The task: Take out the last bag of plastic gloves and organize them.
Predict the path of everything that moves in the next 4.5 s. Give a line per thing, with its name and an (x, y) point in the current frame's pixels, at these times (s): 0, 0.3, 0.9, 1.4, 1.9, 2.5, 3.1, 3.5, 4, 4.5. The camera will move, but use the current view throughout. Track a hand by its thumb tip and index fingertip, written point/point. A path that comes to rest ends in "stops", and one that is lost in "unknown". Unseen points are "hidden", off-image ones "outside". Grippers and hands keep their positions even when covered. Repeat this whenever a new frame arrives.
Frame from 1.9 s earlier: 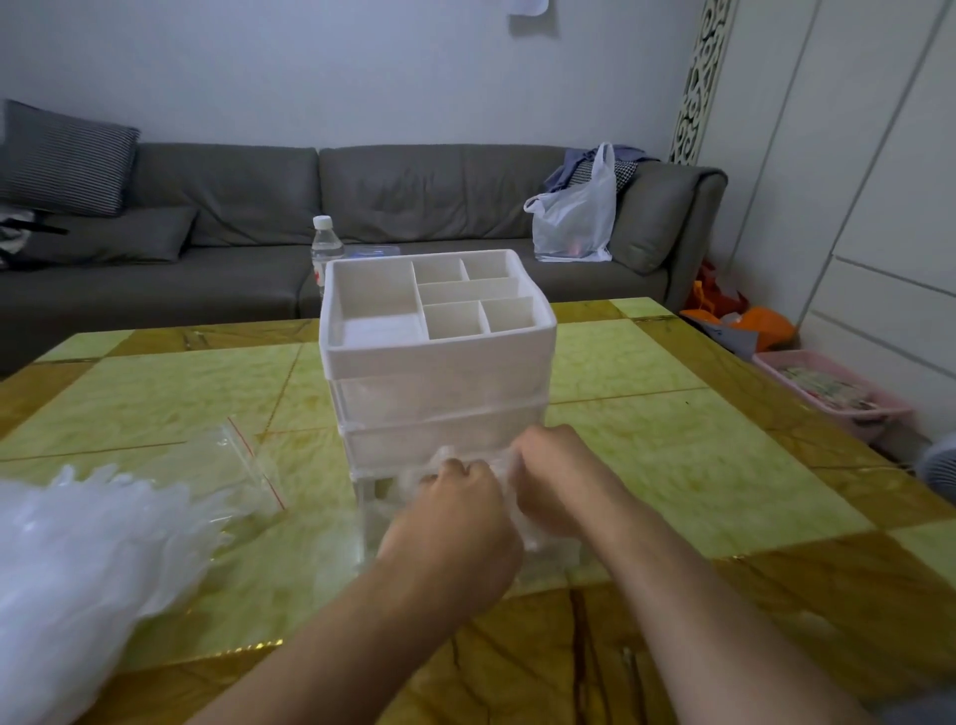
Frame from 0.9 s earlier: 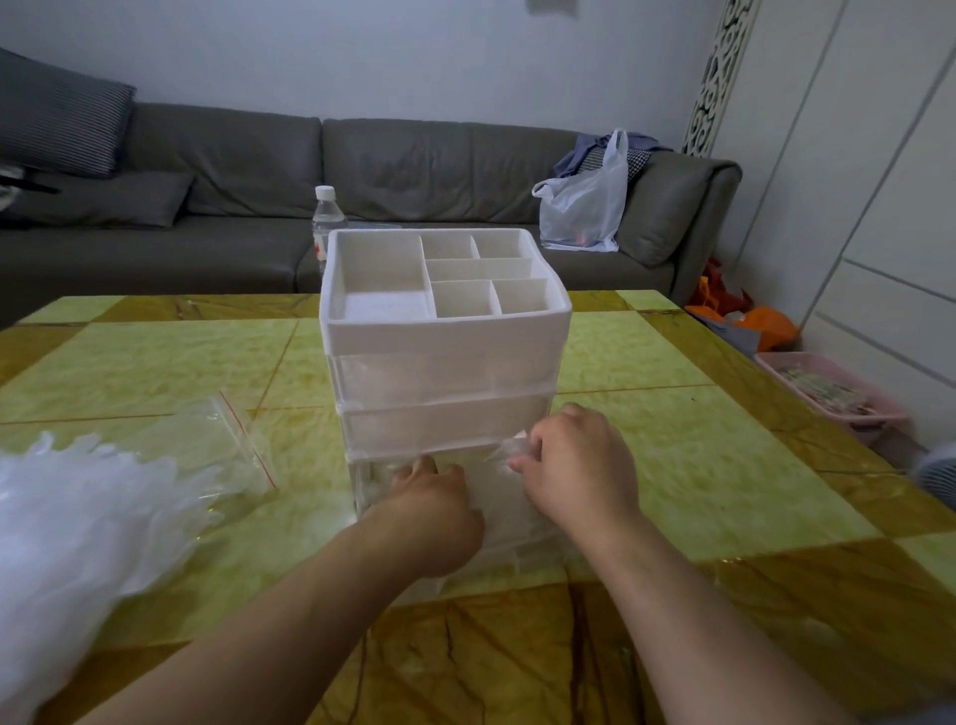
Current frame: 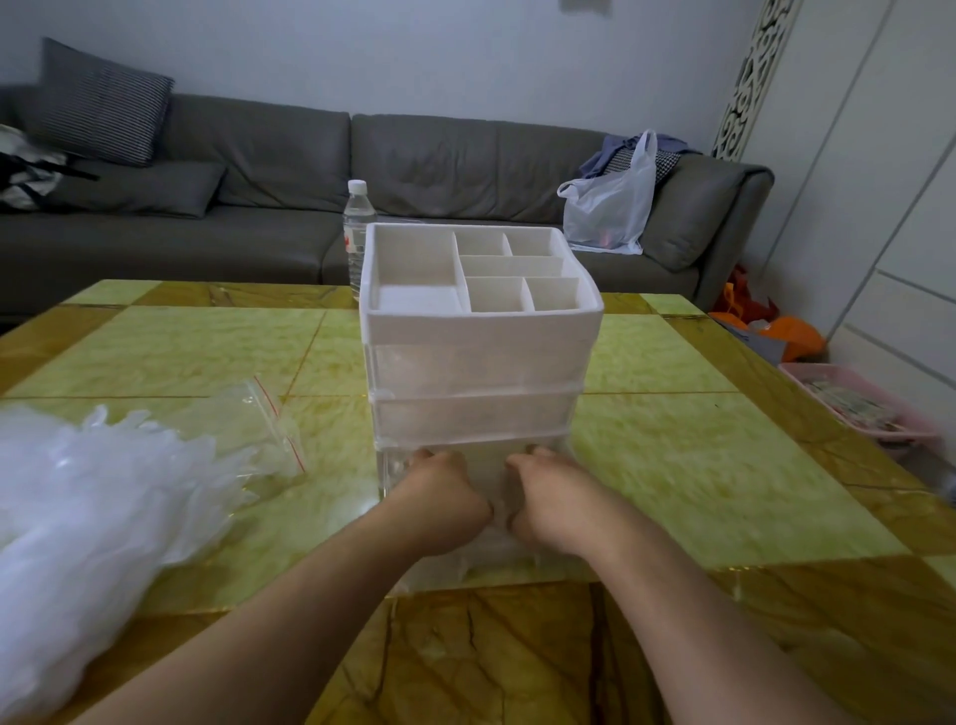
bunch of clear plastic gloves: (490, 493) (488, 494) (382, 520) stops
bunch of clear plastic gloves: hidden hidden hidden hidden (130, 529) (157, 502) (242, 505) (262, 461) (303, 466) (281, 448)
left hand: (480, 507)/(466, 473) (477, 514)/(454, 486) (133, 506)/(110, 500) (52, 541)/(73, 543) (30, 510)/(44, 500) (179, 547)/(173, 542) (121, 544)/(107, 532) (224, 507)/(251, 505) (279, 520)/(245, 542) (253, 502)/(224, 541)
right hand: (501, 515)/(505, 467) (481, 513)/(505, 467) (511, 474)/(488, 485) (338, 556)/(327, 566) (170, 564)/(222, 589) (208, 559)/(202, 574) (287, 469)/(313, 488) (335, 452)/(296, 435) (396, 427)/(401, 417) (450, 365)/(435, 393)

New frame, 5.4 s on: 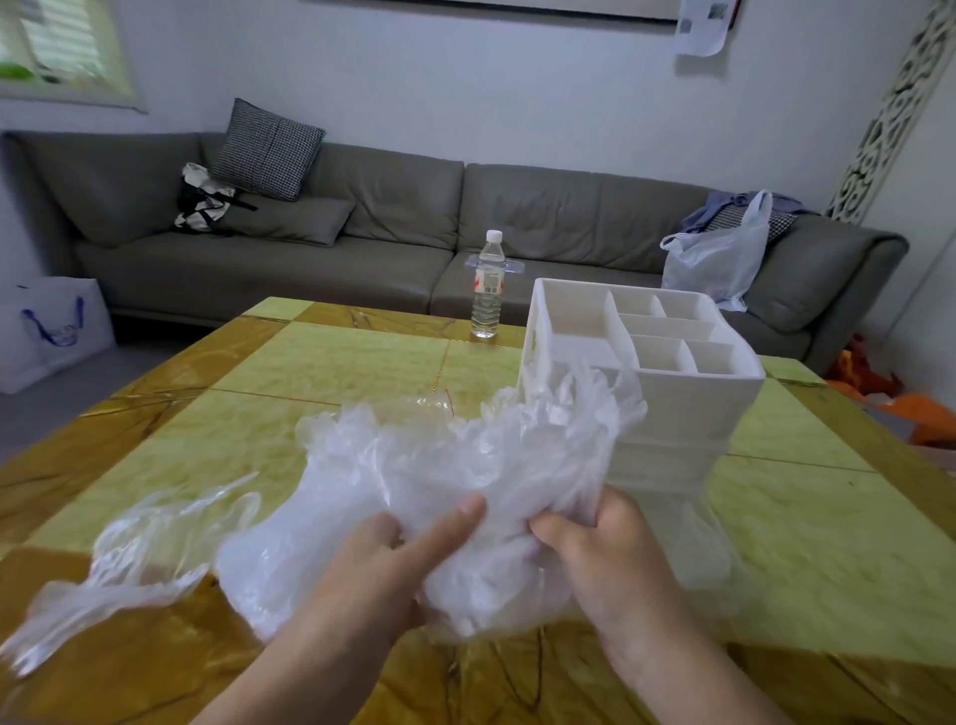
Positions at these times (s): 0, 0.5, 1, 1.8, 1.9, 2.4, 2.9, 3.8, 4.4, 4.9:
bunch of clear plastic gloves: (505, 493) (518, 522) (493, 515) (497, 470) (501, 477) (473, 436) (537, 520) (594, 502) (632, 519) (642, 533)
left hand: (498, 498)/(481, 527) (505, 569)/(491, 549) (433, 498)/(452, 503) (470, 513)/(477, 542) (470, 515)/(463, 527) (482, 500)/(489, 488) (512, 524)/(487, 525) (748, 604)/(787, 597) (627, 512)/(620, 490) (652, 559)/(607, 495)
right hand: (535, 526)/(517, 507) (538, 490)/(546, 497) (507, 503)/(513, 507) (524, 538)/(526, 536) (525, 546)/(525, 543) (492, 512)/(482, 506) (598, 504)/(597, 507) (690, 514)/(680, 508) (690, 496)/(703, 509) (706, 524)/(708, 531)

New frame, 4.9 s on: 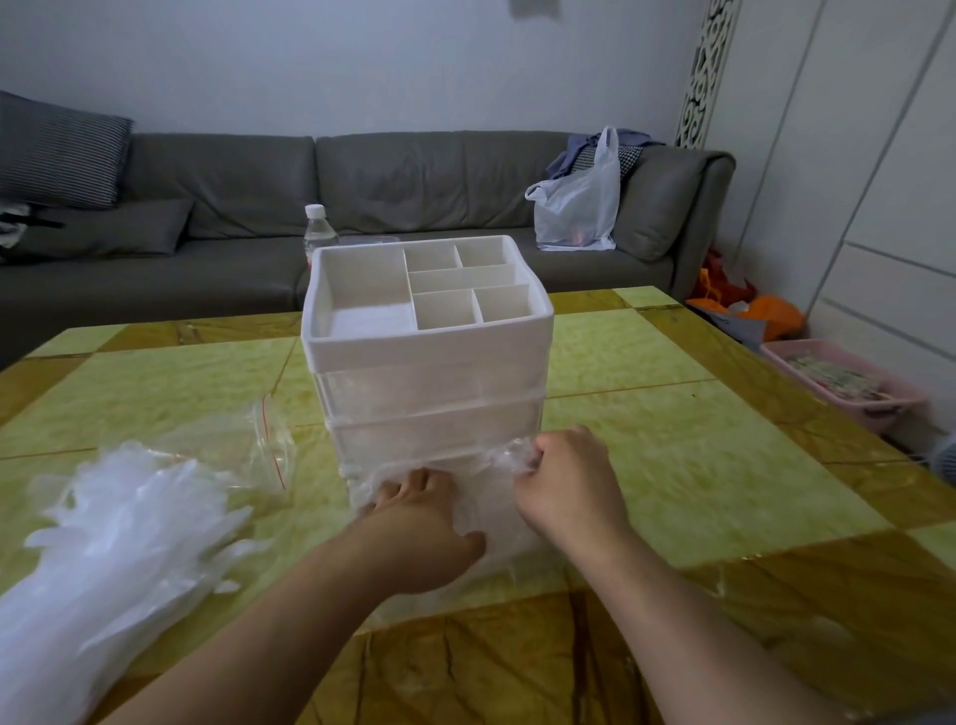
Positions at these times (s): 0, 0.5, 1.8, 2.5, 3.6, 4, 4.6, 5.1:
bunch of clear plastic gloves: (475, 505) (447, 501) (456, 519) (446, 495) (453, 510) (448, 514) (442, 528) (222, 601)
left hand: (485, 531)/(447, 471) (497, 538)/(466, 474) (453, 541)/(445, 509) (452, 523)/(409, 496) (440, 526)/(421, 516) (454, 540)/(437, 516) (442, 547)/(457, 529) (416, 542)/(439, 507)
right hand: (535, 479)/(534, 487) (484, 507)/(482, 520) (516, 511)/(506, 501) (474, 534)/(451, 532) (446, 524)/(478, 458) (452, 522)/(479, 477) (495, 504)/(490, 499) (523, 455)/(489, 469)

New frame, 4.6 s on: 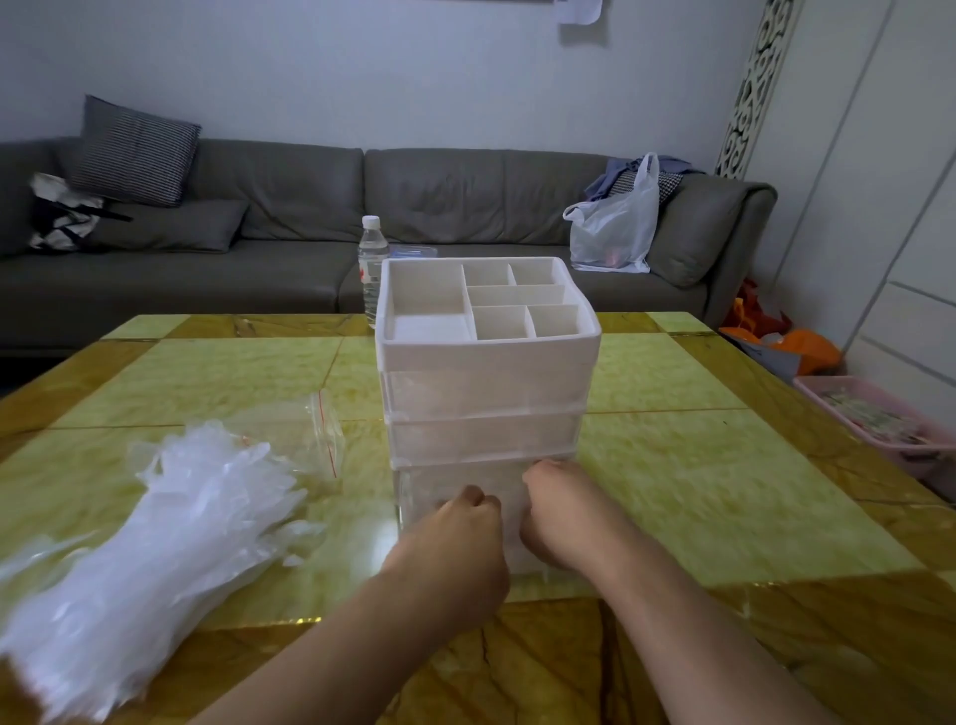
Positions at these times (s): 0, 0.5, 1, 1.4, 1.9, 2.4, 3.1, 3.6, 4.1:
bunch of clear plastic gloves: (505, 516) (301, 558) stops
bunch of clear plastic gloves: hidden hidden hidden (177, 525) (118, 523) (184, 519) (181, 538) (254, 519) (276, 498)
left hand: (485, 541)/(498, 527) (466, 533)/(486, 503) (138, 523)/(135, 516) (183, 538)/(200, 539) (73, 480)/(80, 498) (192, 518)/(201, 537) (210, 508)/(215, 515) (246, 555)/(215, 522) (254, 537)/(268, 540)
right hand: (533, 508)/(527, 503) (565, 462)/(534, 472) (452, 523)/(432, 537) (391, 576)/(375, 591) (345, 596)/(323, 614) (160, 558)/(175, 566) (198, 549)/(157, 590) (288, 536)/(305, 541) (329, 512)/(299, 500)

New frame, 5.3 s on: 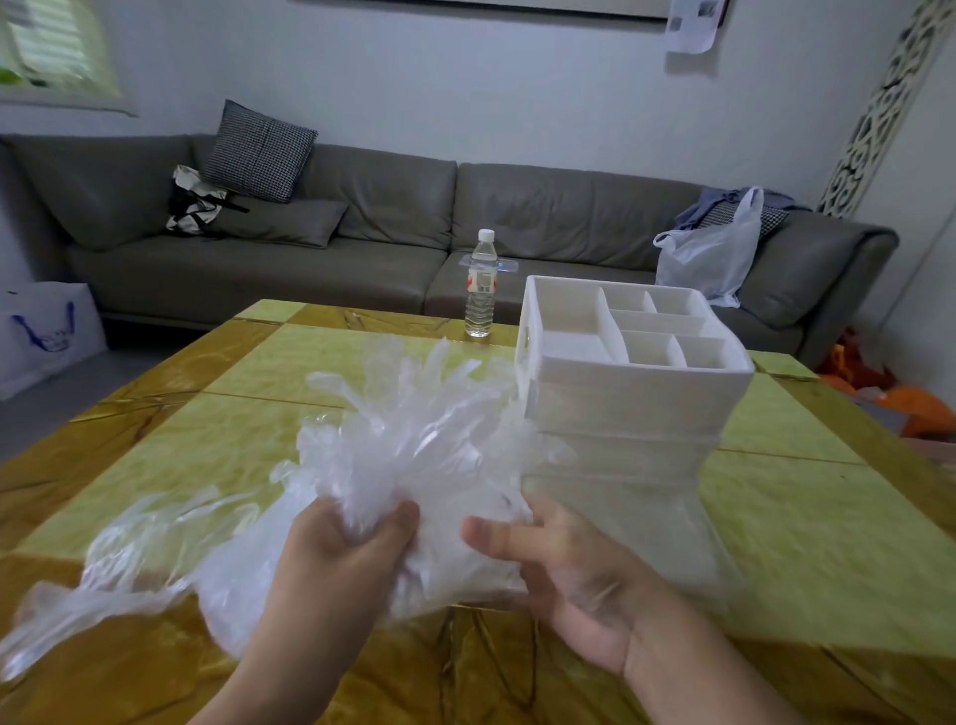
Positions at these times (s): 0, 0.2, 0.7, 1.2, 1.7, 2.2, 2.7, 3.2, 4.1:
bunch of clear plastic gloves: (436, 478) (478, 511) (461, 521) (474, 524) (463, 530) (444, 512) (471, 554) (447, 527) (471, 513)
left hand: (410, 505)/(415, 525) (457, 523)/(452, 547) (341, 450)/(378, 458) (444, 543)/(457, 538) (422, 516)/(435, 523) (395, 488)/(416, 495) (454, 569)/(452, 551) (418, 510)/(411, 509) (440, 527)/(451, 529)
right hand: (452, 540)/(451, 512) (480, 506)/(480, 510) (490, 514)/(489, 508) (491, 493)/(493, 487) (497, 479)/(500, 486) (489, 568)/(466, 535) (495, 525)/(483, 512) (464, 522)/(465, 525) (526, 560)/(516, 533)

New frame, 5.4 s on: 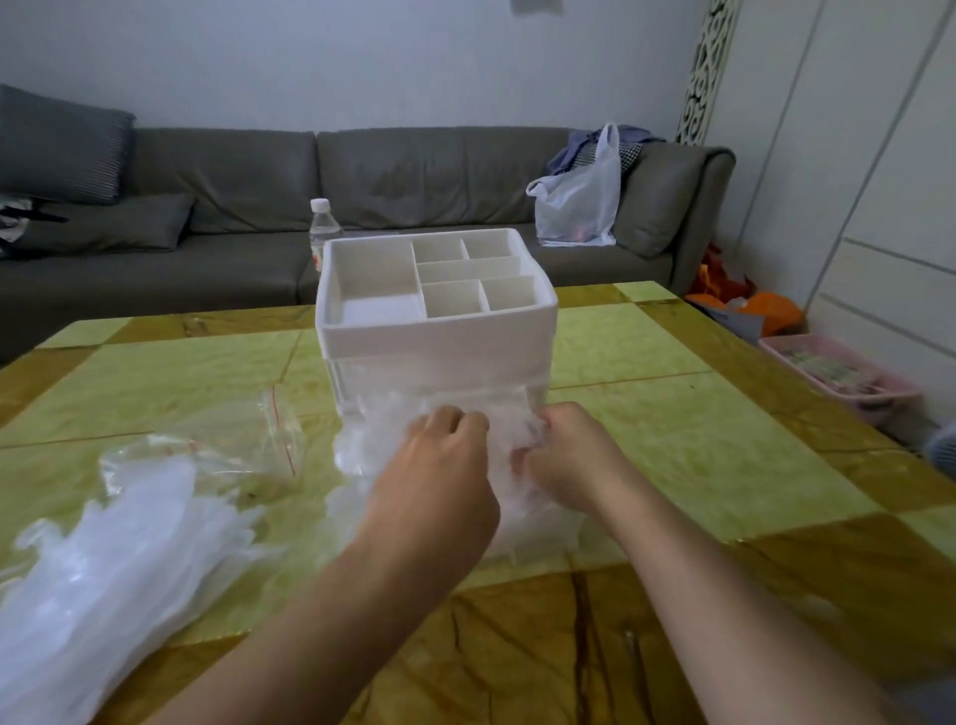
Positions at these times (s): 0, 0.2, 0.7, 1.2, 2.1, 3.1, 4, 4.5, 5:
bunch of clear plastic gloves: (463, 456) (468, 476) (473, 493) (482, 495) (469, 498) (469, 495) (465, 491) (465, 496) (475, 503)
left hand: (456, 466)/(486, 428) (437, 487)/(450, 460) (467, 518)/(436, 461) (477, 518)/(437, 460) (476, 521)/(433, 463) (475, 516)/(445, 462) (476, 511)/(432, 434) (477, 526)/(414, 504) (489, 522)/(406, 477)
right hand: (518, 453)/(507, 451) (518, 452)/(512, 452) (535, 466)/(546, 476) (535, 440)/(541, 445) (463, 521)/(481, 464) (471, 517)/(481, 467) (470, 517)/(488, 441) (481, 505)/(495, 457) (527, 494)/(492, 464)

